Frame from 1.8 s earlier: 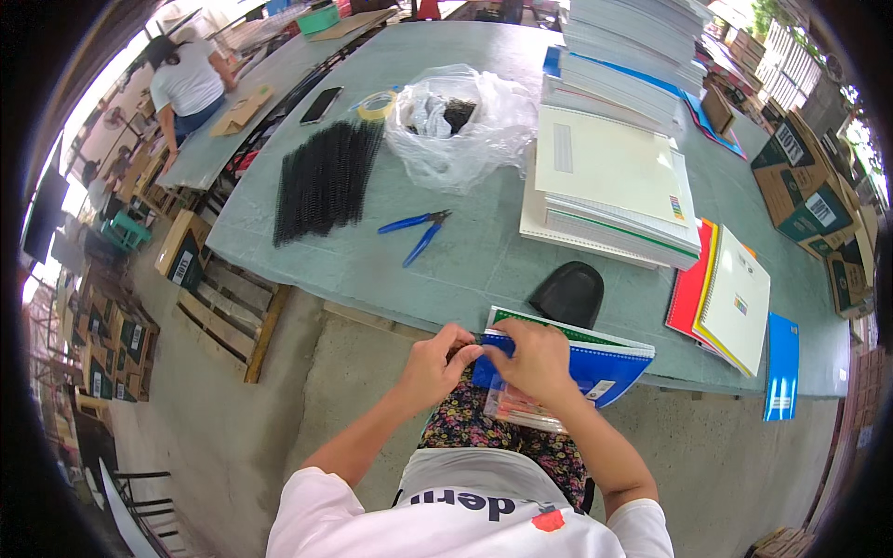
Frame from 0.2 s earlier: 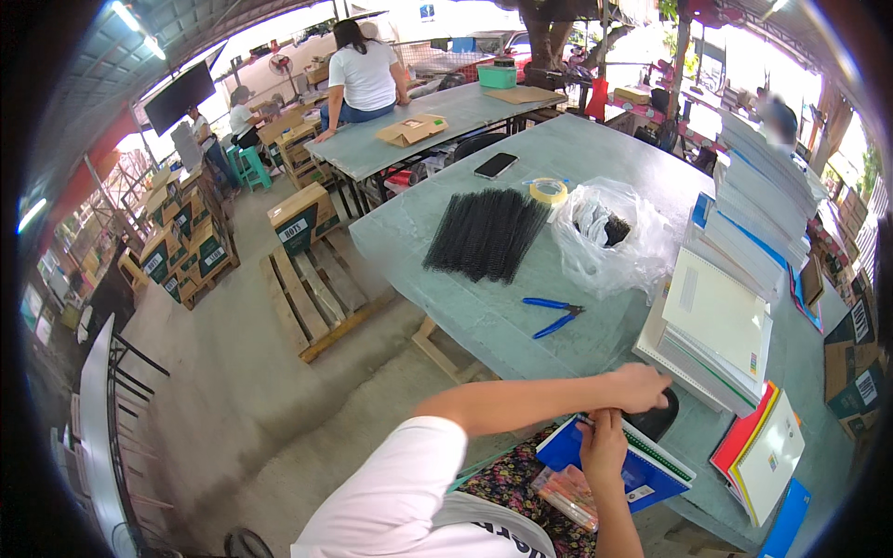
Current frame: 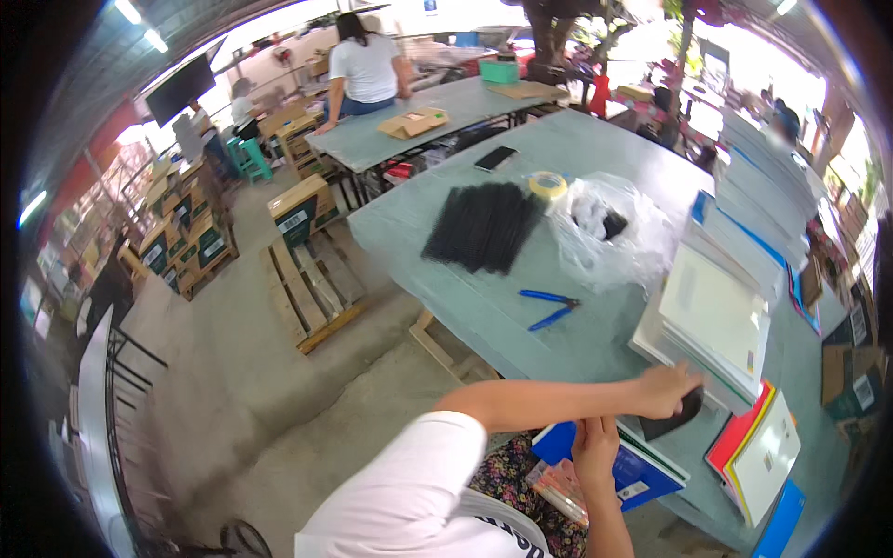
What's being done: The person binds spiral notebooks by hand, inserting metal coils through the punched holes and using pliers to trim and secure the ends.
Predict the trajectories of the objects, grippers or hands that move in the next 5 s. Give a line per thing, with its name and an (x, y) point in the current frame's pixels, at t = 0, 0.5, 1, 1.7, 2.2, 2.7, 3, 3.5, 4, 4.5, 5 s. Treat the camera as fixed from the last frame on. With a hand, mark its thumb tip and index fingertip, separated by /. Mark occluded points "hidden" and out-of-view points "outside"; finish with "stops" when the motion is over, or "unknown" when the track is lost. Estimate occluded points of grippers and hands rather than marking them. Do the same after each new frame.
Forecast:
dark blue notebook: (618, 465) (614, 463) (611, 462) (603, 458) (603, 457) (606, 461) (610, 469) (621, 472) (597, 454) (591, 453) (607, 460)
black rubber pad: (674, 412) (553, 404) (542, 390) (565, 411) (589, 433) (589, 448) (607, 441) (615, 455) (608, 484) (634, 485) (643, 408)
black spiral coil: hidden (529, 381) (537, 376) (549, 368) (564, 377) (569, 389) (597, 412) (609, 419) (610, 427) (620, 435) (620, 434)
left hand: (673, 411)/(696, 376) (546, 418)/(564, 406) (541, 410)/(562, 401) (562, 426)/(579, 418) (585, 412)/(599, 401) (593, 427)/(608, 418) (603, 423)/(621, 412) (617, 431)/(632, 421) (624, 457)/(639, 453) (646, 467)/(665, 460) (660, 394)/(660, 383)
right hand: (580, 422)/(582, 408) (589, 436)/(597, 425) (577, 433)/(583, 423) (624, 466)/(630, 457) (624, 465)/(625, 452) (622, 463)/(625, 451) (630, 467)/(633, 463) (641, 477)/(646, 464) (644, 473)/(645, 464) (653, 473)/(635, 467) (639, 472)/(639, 463)

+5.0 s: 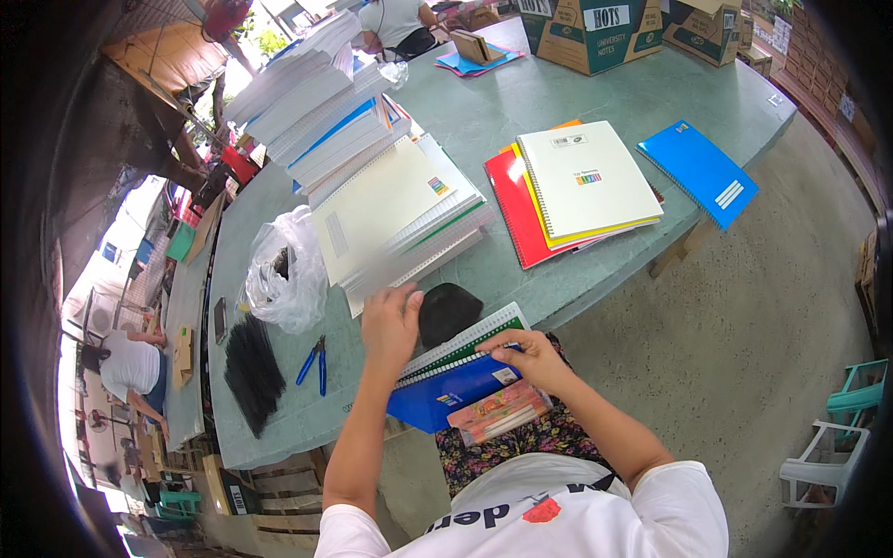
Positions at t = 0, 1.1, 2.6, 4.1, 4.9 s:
dark blue notebook: (453, 391) (408, 407) (419, 400) (413, 404) (570, 181)
blue-handled pliers: (315, 361) (315, 361) (367, 418) (308, 365) (311, 384)
black spiral coil: (433, 368) (410, 388) (409, 377) (418, 389) (519, 178)
left hand: (421, 304)/(415, 296) (505, 371)/(500, 351) (382, 423)/(380, 421) (319, 363)/(307, 361) (277, 372)/(275, 374)
right hand: (489, 359)/(481, 354) (503, 371)/(504, 358) (378, 402)/(361, 403) (442, 399)/(433, 385) (619, 171)/(631, 184)

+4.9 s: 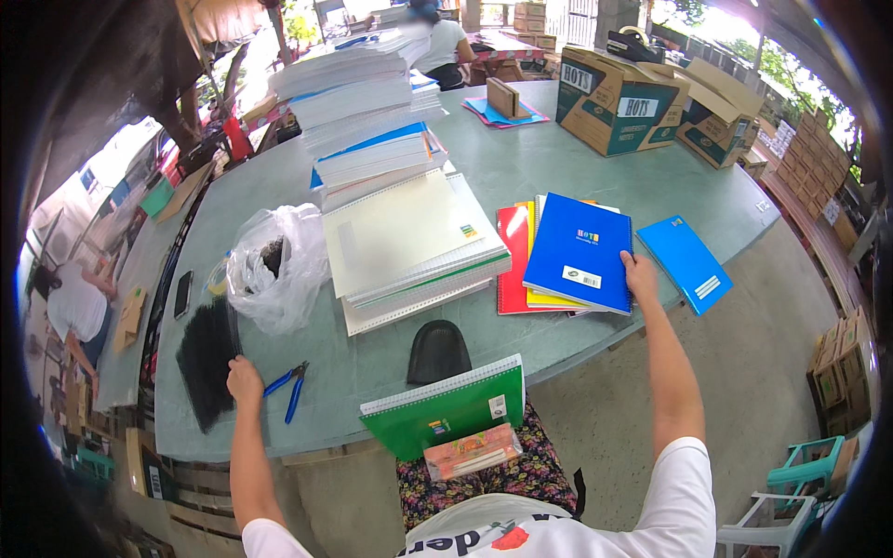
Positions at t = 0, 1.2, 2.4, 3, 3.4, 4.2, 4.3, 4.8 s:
green notebook: (445, 414) (419, 422) (423, 423) (423, 423) (420, 423) (435, 413) stops
black rubber pad: (438, 352) (438, 352) (438, 352) (438, 352) (438, 352) (309, 417) (357, 434) (374, 434)
black spiral coil: (234, 342) hidden (344, 446) (336, 437) (334, 435) (322, 440) (320, 441) (329, 429)
left hand: (242, 363)/(238, 365) (322, 445)/(311, 418) (363, 431)/(361, 429) (348, 431)/(340, 422) (346, 436)/(339, 429) (320, 406)/(296, 371) (338, 435)/(323, 409) (358, 435)/(352, 414)
right hand: (621, 253)/(627, 265) (374, 416)/(368, 397) (373, 421)/(366, 410) (370, 420)/(369, 411) (361, 421)/(367, 410) (407, 409)/(413, 395) (427, 405)/(433, 390) (450, 407)/(451, 390)

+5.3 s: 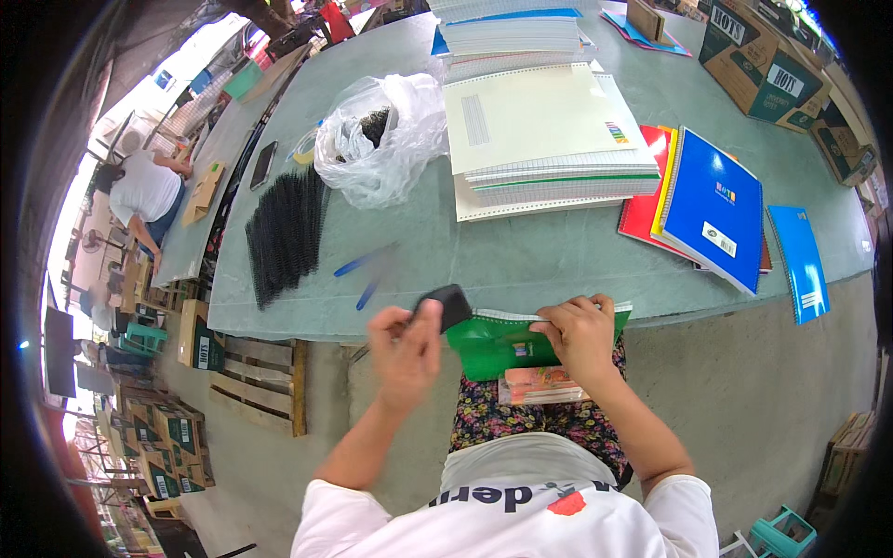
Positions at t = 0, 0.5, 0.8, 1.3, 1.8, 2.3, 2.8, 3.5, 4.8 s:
green notebook: (530, 342) (534, 346) (533, 342) (548, 342) (549, 345) (558, 343) (574, 346) (543, 347) (546, 348)
black rubber pad: (442, 308) (458, 320) (483, 333) (494, 321) (504, 303) (527, 301) (553, 305) (557, 269) (568, 272)
black spiral coil: (398, 328) (415, 323) (417, 324) (468, 310) (490, 312) (515, 308) (530, 314) (508, 319) (537, 321)
left hand: (438, 329)/(434, 308) (456, 329)/(459, 307) (463, 331)/(471, 312) (488, 328)/(495, 308) (509, 318)/(517, 297) (533, 317)/(543, 297) (558, 317)/(569, 296) (572, 242)/(565, 224) (596, 328)/(592, 320)
right hand: (539, 325)/(546, 319) (543, 329)/(549, 323) (537, 326)/(540, 320) (583, 332)/(590, 321) (599, 334)/(593, 319) (598, 333)/(592, 317) (624, 308)/(594, 320) (602, 323)/(592, 316) (613, 334)/(609, 320)

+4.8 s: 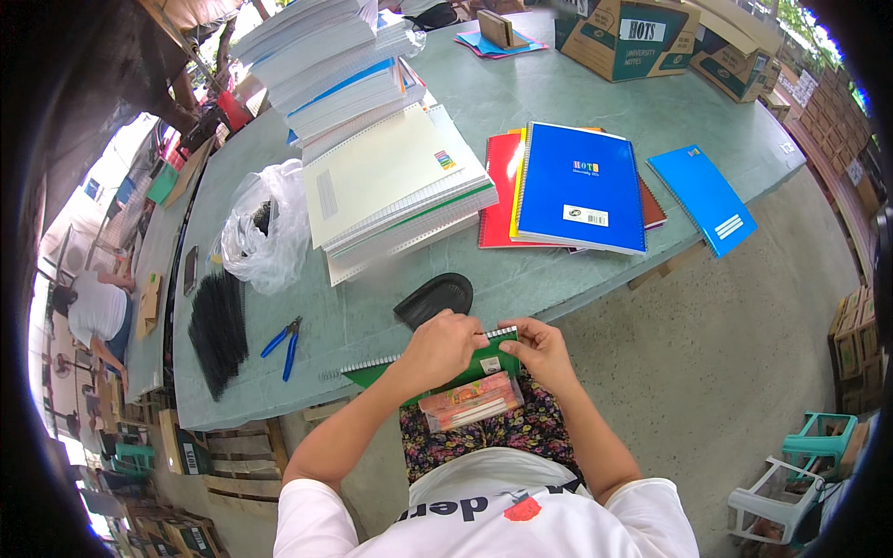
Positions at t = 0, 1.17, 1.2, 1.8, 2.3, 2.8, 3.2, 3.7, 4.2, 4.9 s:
green notebook: (440, 374) (438, 363) (440, 364) (435, 367) (436, 366) (438, 368) (436, 369) (443, 366) (447, 369) (610, 195)
blue-handled pliers: (286, 343) (295, 358) (301, 361) (348, 388) (349, 390) (353, 399) (351, 397) (356, 396) (318, 330) (294, 337)
black spiral coil: (423, 353) (418, 338) (421, 338) (420, 340) (422, 342) (426, 346) (424, 348) (432, 345) (438, 346) (608, 107)
left hand: (479, 342)/(476, 336) (299, 375)/(292, 360) (306, 380)/(301, 364) (360, 399)/(369, 387) (359, 403)/(369, 395) (366, 411)/(372, 406) (361, 407)/(358, 407) (367, 404)/(369, 399) (330, 321)/(331, 322) (303, 342)/(284, 334)
right hand: (502, 342)/(496, 330) (363, 365)/(352, 350) (360, 365)/(349, 351) (361, 367)/(339, 365) (364, 369)/(342, 372) (365, 376)/(344, 380) (363, 379)/(345, 382) (368, 371)/(370, 360) (377, 382)/(368, 369) (607, 148)/(574, 127)

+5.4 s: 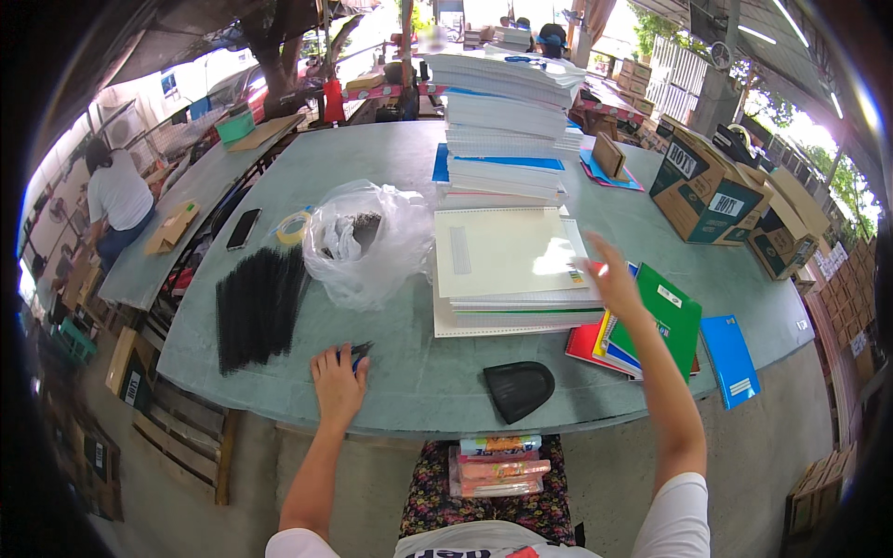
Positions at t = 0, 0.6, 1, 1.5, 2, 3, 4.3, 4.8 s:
bundle of unbound notebooks with red cover: (509, 254) (528, 260) (488, 261) (499, 420) (492, 434) (505, 439) stops
black spiral coil: hidden hidden hidden hidden hidden (230, 321) (375, 450) (378, 454)
left hand: (362, 363)/(344, 348) (361, 363)/(343, 350) (444, 366)/(433, 345) (449, 452)/(437, 420) (423, 401)/(415, 386) (245, 310)/(241, 315) (415, 427)/(412, 420) (428, 433)/(420, 439)
right hand: (577, 271)/(580, 246) (484, 324)/(473, 289) (553, 249)/(547, 223) (550, 455)/(553, 436) (552, 408)/(562, 393) (447, 441)/(441, 421) (456, 464)/(440, 443) (460, 473)/(443, 455)

